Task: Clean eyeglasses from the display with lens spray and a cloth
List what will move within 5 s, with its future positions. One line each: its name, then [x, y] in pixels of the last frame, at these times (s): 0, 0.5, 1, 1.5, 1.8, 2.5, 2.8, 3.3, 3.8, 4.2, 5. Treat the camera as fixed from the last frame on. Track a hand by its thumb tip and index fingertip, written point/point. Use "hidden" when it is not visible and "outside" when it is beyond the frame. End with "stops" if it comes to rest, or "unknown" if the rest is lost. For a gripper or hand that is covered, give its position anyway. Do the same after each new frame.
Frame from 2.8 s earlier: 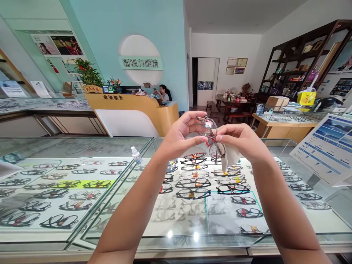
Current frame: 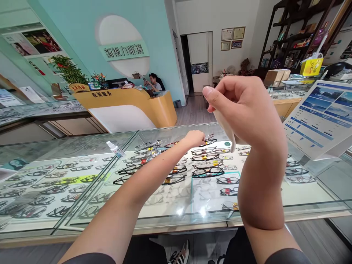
black-framed eyeglasses with yellow tag: [207, 141] [188, 131] [156, 154] [158, 152] [158, 152] [156, 150] [153, 147] [155, 148] [151, 144] [146, 143] [154, 147]
beige cleaning cloth: [225, 126] [194, 128] [170, 161] [164, 165] [163, 165] [163, 167] [167, 160] [170, 161] [180, 155] [178, 151] [164, 166]
left hand: [207, 145]/[207, 142] [188, 131]/[187, 135] [153, 152]/[159, 154] [153, 152]/[160, 155] [154, 152]/[159, 155] [154, 151]/[157, 153] [149, 148]/[155, 150] [150, 149]/[156, 152] [144, 145]/[149, 149] [143, 143]/[149, 147] [148, 149]/[156, 151]
right hand: [202, 90]/[215, 110] [187, 111]/[186, 104] [165, 153]/[175, 145] [159, 158]/[172, 152] [158, 157]/[172, 153] [160, 160]/[165, 158] [169, 161]/[153, 162] [172, 160]/[155, 160] [183, 150]/[169, 149] [181, 146]/[169, 144] [165, 158]/[157, 162]

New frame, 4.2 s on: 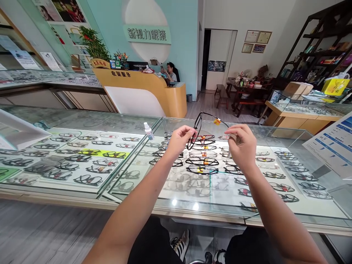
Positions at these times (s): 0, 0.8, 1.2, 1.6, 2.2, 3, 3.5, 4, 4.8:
black-framed eyeglasses with yellow tag: [198, 129] [206, 134] [206, 134] [206, 134] [210, 138] [202, 132] [192, 126] stops
beige cleaning cloth: [231, 143] [217, 154] [220, 153] [219, 155] [219, 153] [222, 157] [222, 159] [223, 156] [227, 156]
left hand: [197, 129]/[196, 134] [204, 135]/[204, 139] [203, 135]/[203, 139] [204, 135]/[204, 139] [208, 139]/[206, 143] [202, 133]/[201, 136] [191, 126]/[190, 129] [189, 126]/[188, 128] [192, 127]/[189, 130]
right hand: [233, 138]/[224, 135] [216, 147]/[212, 148] [222, 146]/[215, 146] [220, 147]/[214, 149] [220, 145]/[210, 144] [223, 145]/[212, 139] [222, 146]/[212, 140] [224, 144]/[214, 141] [227, 146]/[217, 143]

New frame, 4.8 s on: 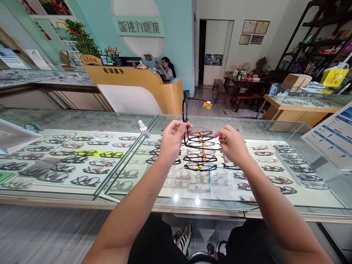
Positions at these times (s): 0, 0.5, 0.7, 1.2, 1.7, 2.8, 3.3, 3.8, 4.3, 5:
black-framed eyeglasses with yellow tag: [188, 121] [208, 133] [208, 133] [207, 133] [208, 133] [221, 126] [215, 129] [204, 138] [207, 137] [216, 129]
beige cleaning cloth: [225, 153] [216, 149] [216, 149] [213, 145] [211, 146] hidden [211, 149] [207, 156] [210, 156] [217, 155]
small white spray bottle: [144, 130] [144, 130] [144, 130] [144, 130] [144, 130] [141, 124] [180, 134] [185, 140] [188, 139] [186, 135]
left hand: [187, 123]/[184, 127] [207, 139]/[204, 142] [207, 140]/[204, 142] [205, 138]/[204, 141] [205, 140]/[204, 142] [149, 119]/[145, 118] [179, 120]/[186, 133] [186, 124]/[192, 143] [189, 127]/[194, 143] [186, 125]/[190, 137]
right hand: [225, 142]/[214, 139] [216, 146]/[206, 146] [215, 146]/[206, 147] [212, 146]/[208, 144] [199, 149]/[206, 149] [211, 135]/[209, 131] [208, 139]/[205, 136] [202, 146]/[196, 148] [204, 144]/[196, 146] [213, 133]/[205, 133]

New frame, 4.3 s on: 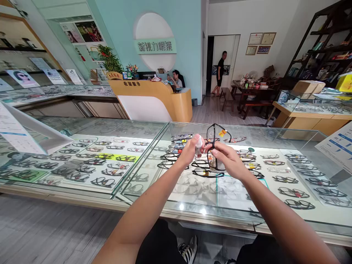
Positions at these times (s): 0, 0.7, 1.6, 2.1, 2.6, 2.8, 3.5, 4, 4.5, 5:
black-framed eyeglasses with yellow tag: [215, 144] [223, 136] [257, 128] [260, 130] [264, 129] [261, 132] [253, 134] [244, 137] [233, 145] [229, 147]
beige cleaning cloth: [218, 161] [225, 161] [251, 156] [256, 156] [259, 156] [256, 158] [239, 156] [221, 145] [218, 142] [222, 142]
small white spray bottle: [198, 144] [196, 141] [158, 136] stops
left hand: [198, 134]/[203, 149] [196, 132]/[199, 143] [164, 139]/[160, 135] unknown
right hand: [212, 150]/[204, 152] [220, 140]/[213, 140] [259, 130]/[248, 128] [262, 130]/[251, 128] [271, 128]/[258, 127] [267, 131]/[253, 130] [260, 132]/[245, 133] [247, 138]/[237, 138] [234, 148]/[224, 151] [229, 150]/[220, 156]

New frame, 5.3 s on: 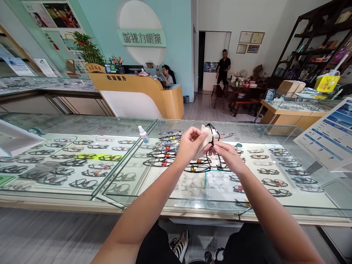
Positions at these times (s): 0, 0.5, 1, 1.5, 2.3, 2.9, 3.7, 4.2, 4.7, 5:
black-framed eyeglasses with yellow tag: [212, 143] [211, 142] [210, 142] [208, 144] [207, 145] [208, 142] [209, 143] [214, 108] [209, 116] [213, 113]
beige cleaning cloth: [205, 139] [206, 140] [206, 138] [204, 141] [201, 139] [203, 138] [204, 139] [200, 106] [201, 109] [202, 111]
left hand: [209, 132]/[201, 137] [208, 137]/[207, 140] [213, 139]/[210, 138] [207, 132]/[206, 142] [206, 131]/[204, 137] [212, 139]/[206, 135] [212, 139]/[206, 135] [208, 90]/[204, 95] [205, 91]/[205, 106] [206, 98]/[205, 105]
right hand: [213, 146]/[204, 152] [212, 145]/[204, 153] [212, 145]/[204, 153] [209, 149]/[204, 158] [207, 150]/[201, 158] [211, 146]/[204, 153] [211, 147]/[204, 155] [215, 103]/[208, 121] [209, 115]/[201, 126] [213, 111]/[207, 122]

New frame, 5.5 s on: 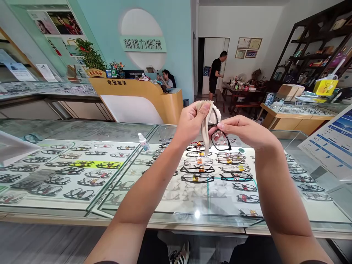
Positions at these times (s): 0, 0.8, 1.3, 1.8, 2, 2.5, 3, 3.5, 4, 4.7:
black-framed eyeglasses with yellow tag: [216, 127] [218, 123] [217, 125] [221, 110] [222, 104] [219, 105] [221, 104] [220, 102] stops
beige cleaning cloth: [207, 122] [206, 123] [207, 120] [205, 120] [210, 126] [213, 129] [215, 131] [215, 126] [206, 130] [209, 128]
left hand: [213, 102]/[211, 114] [210, 106]/[208, 115] [213, 102]/[210, 112] [203, 99]/[208, 108] [213, 103]/[219, 110] [222, 111]/[224, 109] [225, 125]/[224, 117] [229, 117]/[222, 112] [213, 102]/[215, 109] [224, 116]/[220, 111]
right hand: [216, 127]/[209, 134] [219, 123]/[211, 135] [214, 125]/[207, 135] [224, 105]/[214, 116] [227, 101]/[217, 112] [223, 102]/[211, 106] [228, 97]/[212, 105] [229, 97]/[208, 101] [209, 111]/[201, 104] [219, 103]/[207, 103]

